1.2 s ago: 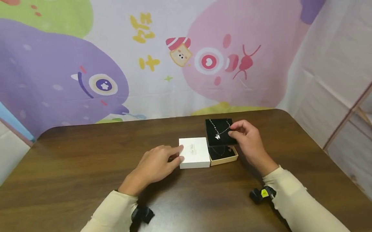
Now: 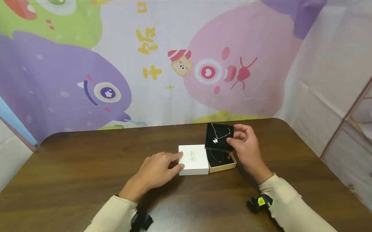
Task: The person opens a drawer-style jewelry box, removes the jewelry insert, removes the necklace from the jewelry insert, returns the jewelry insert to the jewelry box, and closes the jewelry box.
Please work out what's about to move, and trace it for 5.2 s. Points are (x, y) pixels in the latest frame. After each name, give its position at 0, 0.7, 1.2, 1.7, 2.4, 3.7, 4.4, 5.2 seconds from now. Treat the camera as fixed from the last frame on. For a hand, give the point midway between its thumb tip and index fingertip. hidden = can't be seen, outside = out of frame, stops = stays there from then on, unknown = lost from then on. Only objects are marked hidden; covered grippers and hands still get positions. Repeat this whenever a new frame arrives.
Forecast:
black foam jewelry insert: (220, 137) (219, 139) (216, 140) (215, 142) (216, 139) (209, 141) (203, 148) (199, 150)
silver butterfly necklace: (216, 138) (216, 140) (214, 142) (212, 143) (213, 139) (207, 143) (199, 150) (196, 154)
left hand: (182, 157) (182, 158) (182, 158) (181, 157) (182, 157) (188, 155) (190, 156) (190, 159)
right hand: (227, 133) (226, 134) (224, 136) (222, 138) (226, 135) (219, 138) (211, 143) (207, 147)

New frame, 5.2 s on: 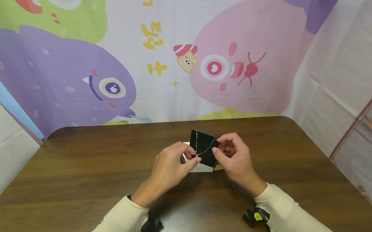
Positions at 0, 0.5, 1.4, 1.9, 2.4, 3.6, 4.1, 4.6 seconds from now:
black foam jewelry insert: (204, 148) (204, 148) (203, 149) (203, 149) (202, 152) (199, 164) (197, 167) (195, 172)
silver butterfly necklace: (201, 151) (200, 152) (199, 155) (200, 154) (201, 154) (194, 148) (193, 148) (190, 150)
left hand: (195, 156) (192, 158) (194, 160) (193, 159) (192, 154) (182, 141) stops
right hand: (213, 145) (212, 145) (210, 147) (211, 146) (210, 146) (205, 153) (204, 155) (201, 159)

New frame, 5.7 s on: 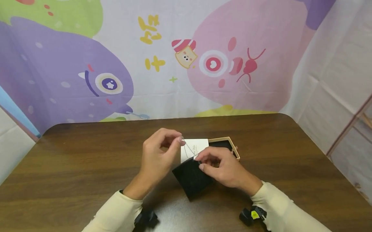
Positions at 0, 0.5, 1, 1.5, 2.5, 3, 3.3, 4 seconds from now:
silver butterfly necklace: (188, 149) (188, 148) (184, 142) (171, 141) (158, 140) (145, 143) (153, 142) (151, 144)
left hand: (179, 136) (177, 132) (167, 125) (159, 119) (147, 114) (142, 113) stops

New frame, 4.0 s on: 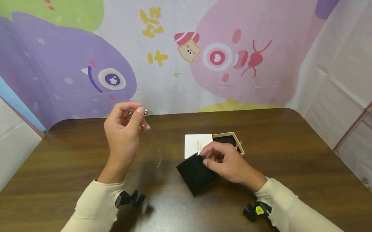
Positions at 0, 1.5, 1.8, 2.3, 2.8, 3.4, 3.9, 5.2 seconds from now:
silver butterfly necklace: (155, 140) (154, 144) (153, 145) (153, 147) (157, 148) (153, 149) (155, 151) (156, 155)
left hand: (143, 108) (146, 113) (145, 115) (147, 116) (151, 120) (146, 118) (151, 124) (150, 126)

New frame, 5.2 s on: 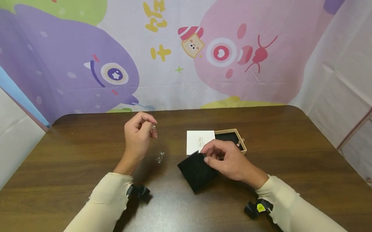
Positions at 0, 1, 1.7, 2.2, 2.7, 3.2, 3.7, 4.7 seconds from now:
left hand: (153, 122) (155, 125) (157, 126) (161, 128) (164, 132) (165, 134) (166, 135) (166, 139)

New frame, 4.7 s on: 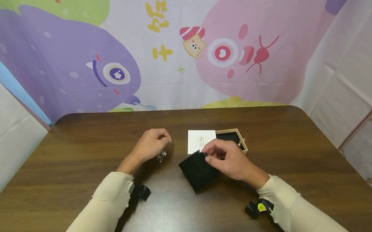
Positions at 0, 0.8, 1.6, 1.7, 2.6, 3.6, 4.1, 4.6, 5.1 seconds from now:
left hand: (168, 139) (167, 137) (167, 134) (168, 135) (174, 140) (179, 144) (183, 143) (186, 143) (188, 145)

